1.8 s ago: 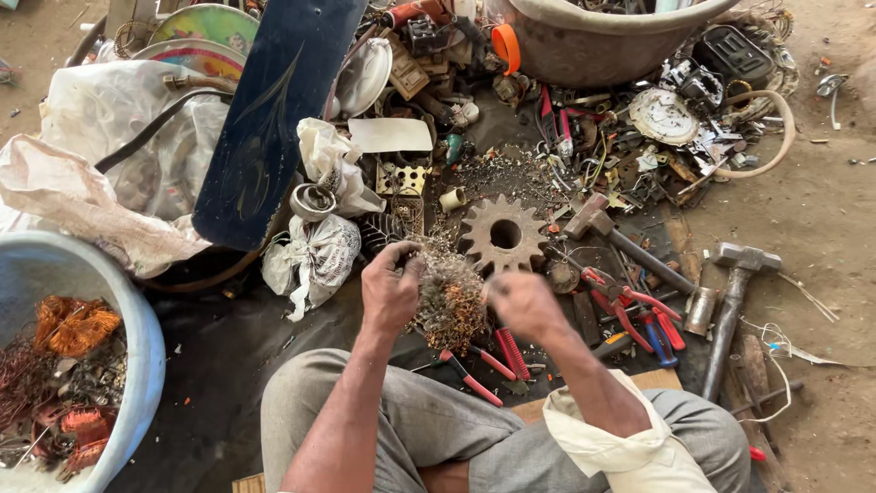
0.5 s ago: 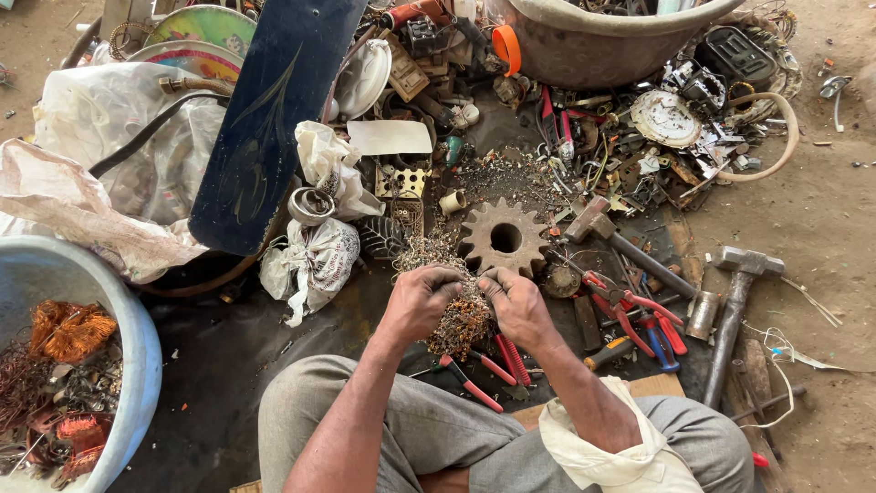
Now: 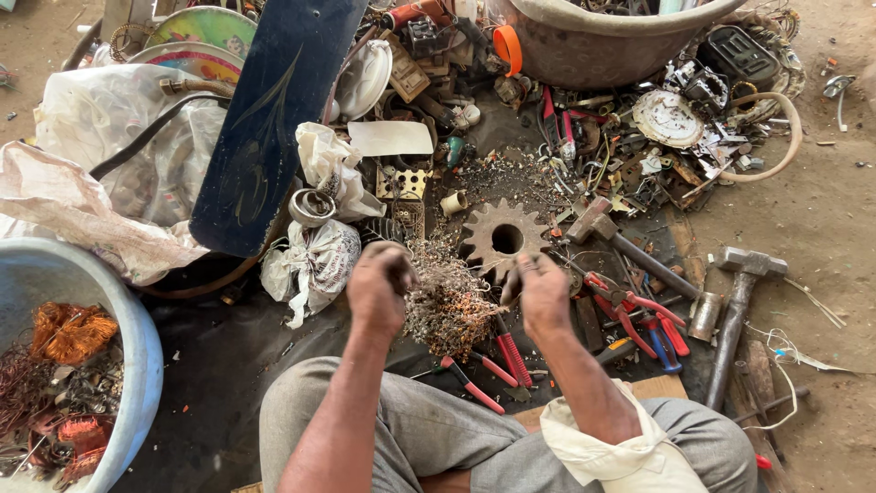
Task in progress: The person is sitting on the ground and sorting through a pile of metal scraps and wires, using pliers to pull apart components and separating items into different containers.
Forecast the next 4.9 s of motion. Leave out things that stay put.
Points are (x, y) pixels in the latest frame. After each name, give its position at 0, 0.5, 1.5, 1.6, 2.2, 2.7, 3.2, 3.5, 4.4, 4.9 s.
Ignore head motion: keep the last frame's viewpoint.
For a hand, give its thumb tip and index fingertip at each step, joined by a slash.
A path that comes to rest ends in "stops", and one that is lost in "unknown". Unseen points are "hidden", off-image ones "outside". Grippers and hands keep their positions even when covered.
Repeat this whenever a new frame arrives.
large tangled clump of wire and chains: (443, 299) (445, 298) (427, 279) (428, 280) (437, 282) (445, 301) (445, 301) (451, 306) (446, 294) (449, 299)
left hand: (395, 251)/(400, 253) (416, 257)/(413, 241) (496, 304)/(482, 305) (502, 297)/(486, 304) (481, 278)/(472, 288) (423, 263)/(429, 254) (437, 287)/(426, 247) (430, 284)/(430, 249) (399, 239)/(408, 249) (424, 279)/(406, 245)
right hand: (521, 255)/(510, 263) (504, 268)/(493, 277) (530, 296)/(521, 276) (539, 297)/(530, 279) (637, 352)/(622, 316) (590, 252)/(591, 235) (472, 269)/(468, 265) (555, 252)/(549, 257) (563, 242)/(562, 248) (547, 273)/(541, 264)

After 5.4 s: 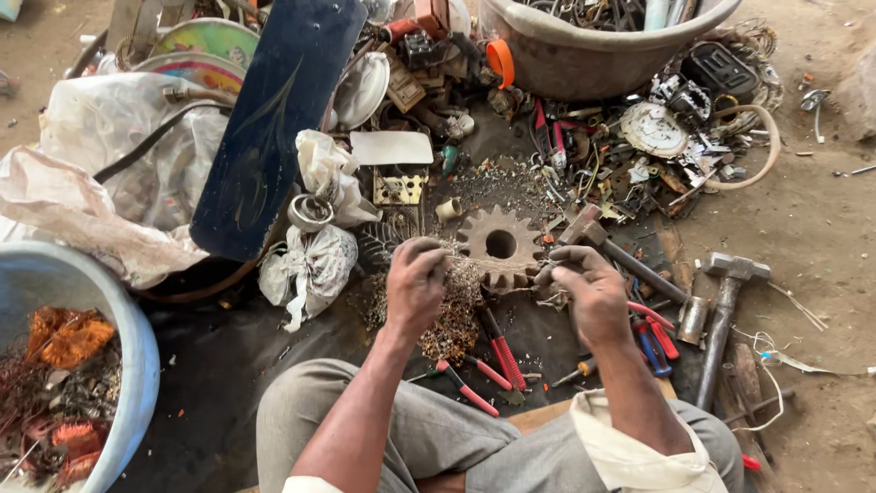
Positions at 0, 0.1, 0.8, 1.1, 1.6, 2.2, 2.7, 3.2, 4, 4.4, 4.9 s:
large tangled clump of wire and chains: (443, 304) (440, 298) (446, 306) (436, 288) (432, 281) (441, 287) (434, 288) (454, 301) (411, 284) (437, 301) (438, 298)
small bundle of thin wire strands: (542, 271) (536, 277) (536, 294) (583, 281) (600, 274) (782, 293) (742, 327) (606, 279) (522, 294) (633, 264) (562, 282)
left hand: (447, 261)/(449, 256) (445, 261)/(449, 255) (449, 279)/(445, 276) (469, 305)/(465, 280) (464, 285)/(454, 251) (438, 286)/(436, 260) (476, 268)/(484, 264) (440, 251)/(442, 248) (513, 301)/(509, 293) (448, 272)/(453, 266) (469, 266)/(480, 261)
right hand: (552, 275)/(548, 257) (544, 281)/(543, 257) (584, 300)/(579, 301) (638, 290)/(635, 284) (626, 245)/(609, 247) (859, 282)/(822, 283) (806, 292)/(781, 289) (626, 252)/(623, 248) (530, 283)/(518, 286) (686, 235)/(662, 244) (580, 261)/(561, 268)

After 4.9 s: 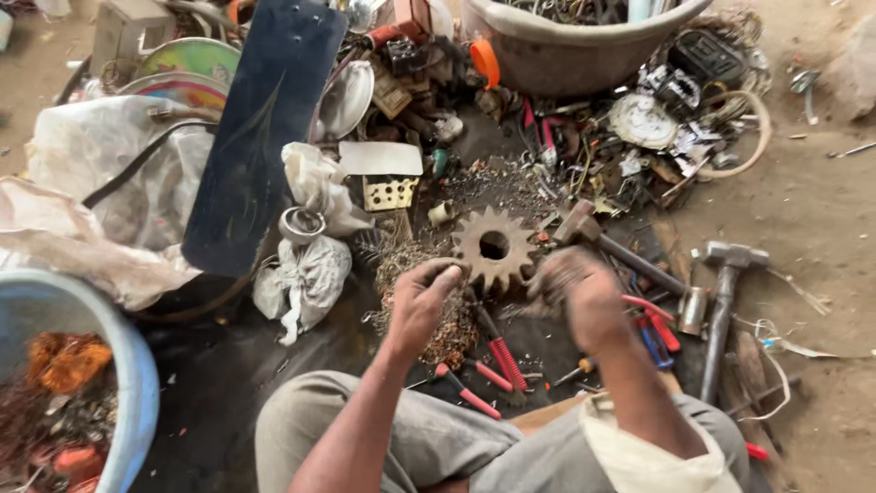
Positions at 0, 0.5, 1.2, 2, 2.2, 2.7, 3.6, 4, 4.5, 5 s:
large tangled clump of wire and chains: (424, 301) (410, 284) stops
small bundle of thin wire strands: (547, 281) (487, 305) (478, 293) (529, 273) (504, 286) (483, 291) (486, 289) (488, 294) (486, 293) (497, 295)
left hand: (454, 268)/(465, 263) (465, 281)/(499, 289) (451, 277)/(462, 272) (433, 257)/(463, 272) (448, 263)/(478, 272) (431, 265)/(482, 267) (483, 293)/(488, 271) (485, 286)/(493, 277) (485, 288)/(493, 278) (492, 291)/(497, 285)
right hand: (564, 259)/(545, 266) (534, 258)/(519, 253) (507, 303)/(506, 290) (545, 267)/(519, 255) (553, 256)/(494, 263) (527, 278)/(511, 269) (505, 290)/(510, 264) (505, 284)/(515, 265) (506, 282)/(512, 265) (511, 279)/(506, 279)

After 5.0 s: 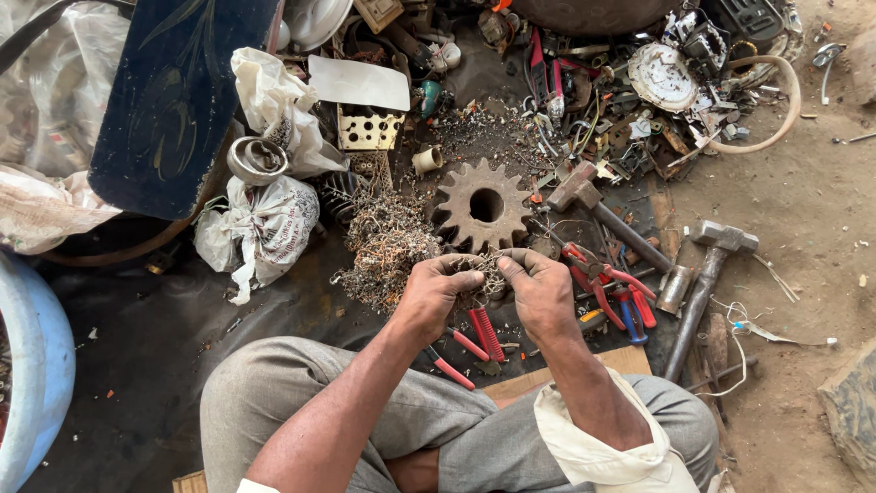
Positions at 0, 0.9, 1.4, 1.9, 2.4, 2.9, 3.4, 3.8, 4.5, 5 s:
large tangled clump of wire and chains: (387, 252) (387, 252) (387, 252) (387, 252) (386, 291) (394, 297) (390, 298) (388, 323) stops
small bundle of thin wire strands: (483, 275) (481, 278) (468, 275) outside hidden hidden hidden hidden hidden hidden
small wad of wire: hidden hidden hidden hidden hidden (457, 269) (527, 242) (430, 282) (435, 283) (456, 281)
left hand: (480, 271)/(485, 264) (477, 271)/(480, 267) (462, 258)/(474, 255) (111, 314)/(115, 305) (297, 293)/(287, 276) (420, 288)/(414, 275) (425, 297)/(419, 275) (418, 266)/(423, 256) (412, 267)/(430, 272) (449, 303)/(451, 284)
right hand: (502, 259)/(494, 257) (491, 266)/(485, 264) (498, 284)/(479, 262) (502, 260)/(495, 243) (433, 278)/(431, 267) (482, 254)/(472, 254) (546, 228)/(544, 223) (450, 282)/(444, 255) (443, 273)/(437, 266) (459, 266)/(452, 254)

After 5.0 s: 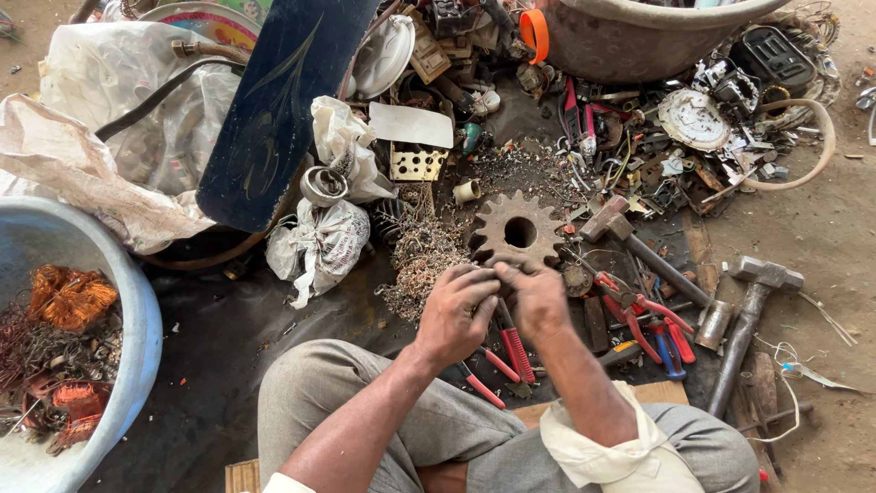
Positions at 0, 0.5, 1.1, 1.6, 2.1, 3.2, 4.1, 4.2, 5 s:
large tangled clump of wire and chains: (424, 268) (424, 268) (424, 268) (424, 268) (454, 279) (466, 289) (454, 291) stops
small wad of wire: (497, 278) (506, 281) (64, 343) hidden hidden hidden hidden hidden hidden
left hand: (490, 294)/(492, 278) (477, 296)/(499, 268) (100, 320)/(107, 306) (321, 255)/(322, 256) (392, 230)/(392, 236) (425, 263)/(430, 262) (458, 278)/(463, 254) (460, 277)/(459, 255) (452, 266)/(451, 253)
right hand: (500, 266)/(495, 256) (528, 275)/(510, 233) (490, 263)/(484, 250) (483, 272)/(476, 260) (478, 274)/(472, 260) (472, 279)/(465, 260) (478, 269)/(470, 268) (477, 267)/(467, 270) (480, 260)/(475, 263)

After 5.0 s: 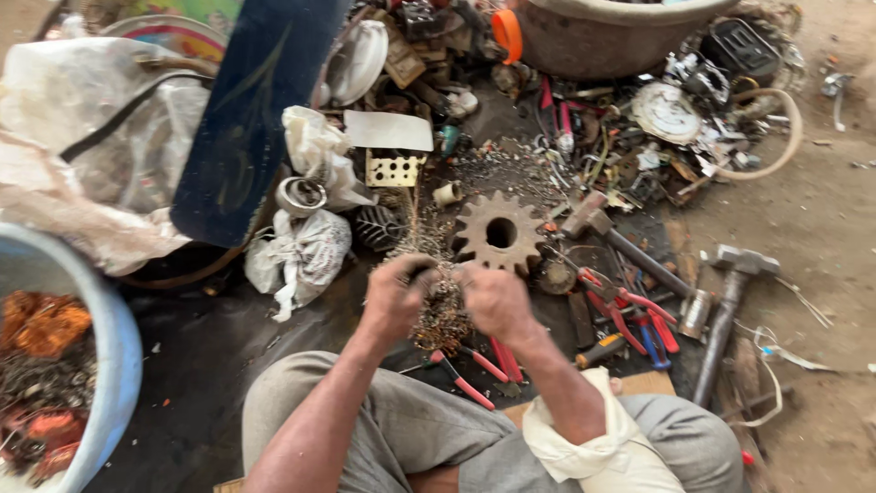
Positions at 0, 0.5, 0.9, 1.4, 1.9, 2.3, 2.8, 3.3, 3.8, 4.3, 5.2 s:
large tangled clump of wire and chains: (433, 299) (442, 294) (443, 295) (424, 292) (424, 292) (432, 303) (415, 281) (415, 281) (419, 278) (446, 290) (473, 292)
thin metal rings: (458, 271) (565, 269) (587, 266) (462, 308) (8, 397) (60, 382) stops
small silver pendant: hidden hidden hidden hidden hidden hidden (485, 305) (473, 310) (472, 321) (465, 340) hidden
left hand: (436, 275)/(435, 263) (431, 263)/(430, 258) (430, 262)/(429, 256) (444, 292)/(445, 285) (51, 368)/(7, 372) (398, 265)/(392, 257) (465, 292)/(465, 267) (461, 287)/(474, 281) (444, 279)/(453, 270) (424, 266)/(437, 273) (449, 305)/(446, 279)
right hand: (464, 268)/(460, 271) (583, 263)/(586, 266) (593, 267)/(589, 276) (494, 294)/(479, 294) (481, 272)/(479, 261) (448, 270)/(446, 265) (494, 300)/(488, 306) (483, 309)/(477, 317) (476, 327)/(478, 332) (477, 343)/(480, 338) (516, 288)/(512, 289)

